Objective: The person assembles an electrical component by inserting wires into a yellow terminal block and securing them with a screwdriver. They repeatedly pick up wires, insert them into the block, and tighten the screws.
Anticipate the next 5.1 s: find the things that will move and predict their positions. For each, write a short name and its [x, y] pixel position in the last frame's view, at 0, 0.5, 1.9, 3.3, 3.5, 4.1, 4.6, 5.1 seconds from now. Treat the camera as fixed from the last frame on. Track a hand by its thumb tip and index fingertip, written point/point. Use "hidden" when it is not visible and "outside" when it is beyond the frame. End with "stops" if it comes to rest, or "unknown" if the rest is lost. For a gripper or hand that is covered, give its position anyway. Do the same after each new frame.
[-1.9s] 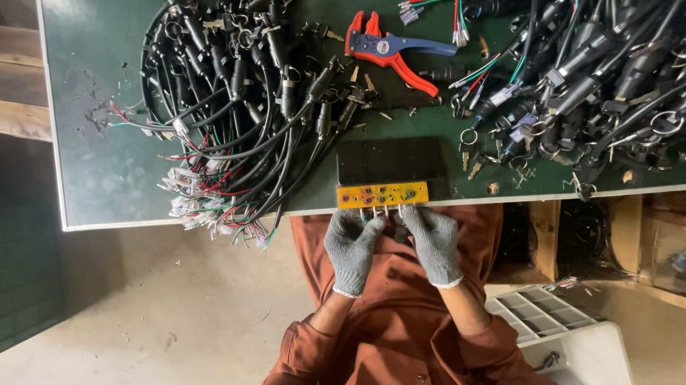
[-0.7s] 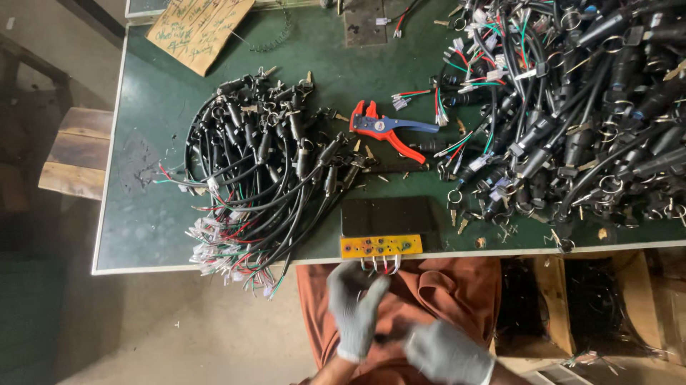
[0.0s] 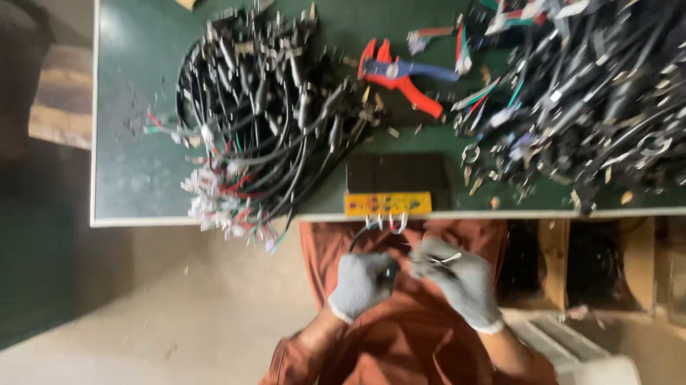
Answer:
black ignition switch with cable and keys: [381, 272] [390, 281] [338, 115] stops
black ignition switch with cable and keys: hidden hidden hidden [403, 251] [404, 247] [401, 245] [394, 253] [391, 240]
left hand: [391, 270]/[390, 272] [392, 282]/[390, 282] [295, 146]/[278, 122] [401, 251]/[401, 243] [396, 249]/[395, 243] [392, 230]/[390, 237] [381, 251]/[381, 239] [386, 229]/[373, 242]
right hand: [419, 265]/[415, 251] [412, 279]/[413, 275] [478, 33]/[505, 18] [412, 254]/[403, 232] [404, 246]/[404, 242] [405, 227]/[406, 237] [385, 252]/[390, 243] [391, 231]/[392, 234]

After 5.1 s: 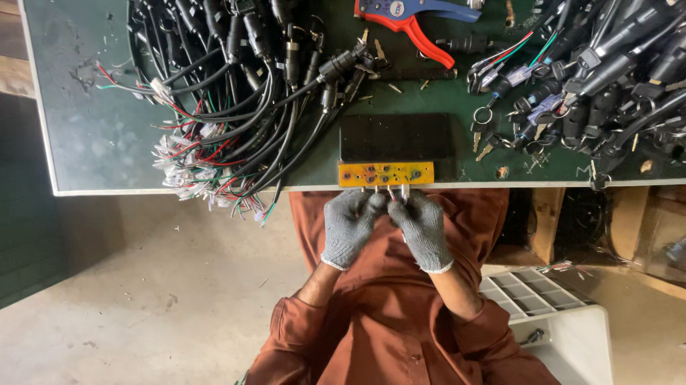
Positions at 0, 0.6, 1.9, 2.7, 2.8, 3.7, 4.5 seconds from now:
black ignition switch with cable and keys: [388, 207] [386, 208] [373, 212] [375, 214] [375, 214] [391, 203] [386, 259]
left hand: [382, 197]/[368, 210] [377, 191]/[377, 195] [367, 203]/[364, 204] [368, 199]/[367, 207] [369, 202]/[367, 212] [385, 198]/[372, 202] [405, 260]/[407, 243]
right hand: [387, 198]/[388, 200] [389, 198]/[386, 189] [376, 200]/[375, 205] [373, 202]/[372, 208] [377, 199]/[376, 202] [396, 194]/[396, 181] [406, 273]/[412, 265]

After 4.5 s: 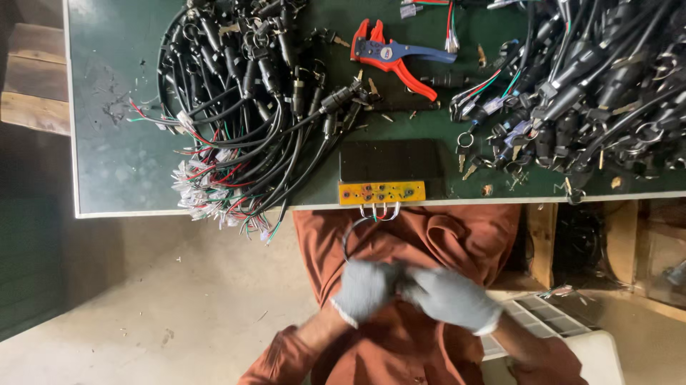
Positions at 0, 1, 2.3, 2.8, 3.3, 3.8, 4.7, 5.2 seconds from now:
black ignition switch with cable and keys: [386, 278] [385, 258] [295, 245] hidden hidden hidden hidden hidden
black ignition switch with cable and keys: hidden hidden hidden hidden hidden [516, 5] [395, 235] [416, 238]
left hand: [404, 279]/[405, 262] [403, 256]/[404, 245] [350, 233]/[344, 204] [288, 135]/[271, 111] [288, 135]/[272, 112] [288, 136]/[272, 113] [395, 242]/[394, 234] [394, 232]/[391, 220]
right hand: [406, 291]/[411, 284] [421, 250]/[421, 240] [484, 209]/[482, 203] [502, 1]/[507, 5] outside outside/[487, 6] [388, 238]/[386, 222] [413, 223]/[404, 230]

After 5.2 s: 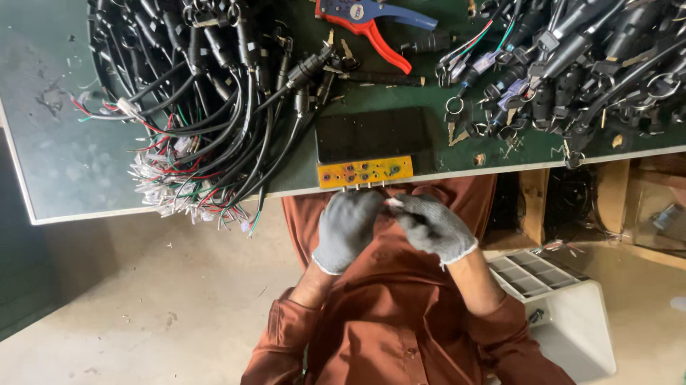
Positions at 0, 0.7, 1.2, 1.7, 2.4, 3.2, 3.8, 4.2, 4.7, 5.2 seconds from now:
black ignition switch with cable and keys: [405, 214] [383, 214] [383, 210] [367, 206] [357, 210] [371, 206] [408, 217] [374, 252] [363, 238] [372, 243]
left hand: [381, 210]/[377, 197] [370, 200]/[368, 203] [370, 196]/[369, 205] [364, 196]/[359, 205] [348, 197]/[346, 198] [368, 207]/[350, 197] [368, 191]/[348, 185] [380, 253]/[379, 251] [376, 234]/[384, 231] [381, 238]/[372, 238]
right hand: [402, 197]/[393, 205] [386, 202]/[386, 199] [389, 196]/[388, 194] [372, 203]/[376, 203] [361, 204]/[362, 203] [355, 208]/[357, 200] [443, 239]/[437, 228] [404, 252]/[410, 246] [401, 227]/[400, 221] [391, 244]/[399, 243]

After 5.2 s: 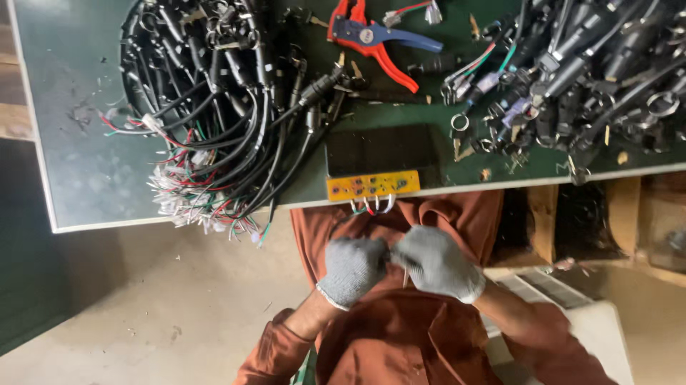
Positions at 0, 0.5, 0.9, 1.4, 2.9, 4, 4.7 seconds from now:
black ignition switch with cable and keys: [381, 257] [268, 89] [250, 72] hidden hidden hidden hidden
black ignition switch with cable and keys: hidden hidden hidden [440, 305] [392, 225] [379, 218] [392, 221]
left hand: [389, 252]/[380, 252] [274, 149]/[247, 120] [277, 139]/[245, 113] [389, 269]/[402, 222] [382, 206]/[379, 213] [362, 210]/[371, 222] [388, 234]/[403, 216]
right hand: [399, 258]/[407, 257] [467, 142]/[465, 132] outside/[504, 23] [505, 251]/[494, 232] [397, 209]/[396, 210] [382, 213]/[384, 215] [400, 212]/[395, 215]

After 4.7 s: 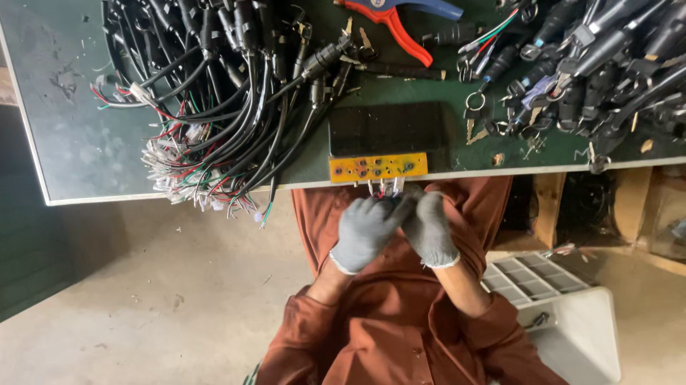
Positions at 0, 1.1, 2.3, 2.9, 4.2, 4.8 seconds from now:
black ignition switch with cable and keys: [394, 203] [372, 201] [386, 250] [377, 237] [372, 245] [374, 243]
left hand: [390, 217]/[406, 200] [358, 192]/[364, 195] [403, 275]/[384, 236] [393, 236]/[393, 229] [396, 241]/[395, 228] [401, 246]/[393, 228]
right hand: [403, 195]/[397, 198] [375, 196]/[377, 193] [413, 263]/[415, 267] [415, 228]/[412, 220] [415, 278]/[426, 192] [406, 243]/[406, 222]

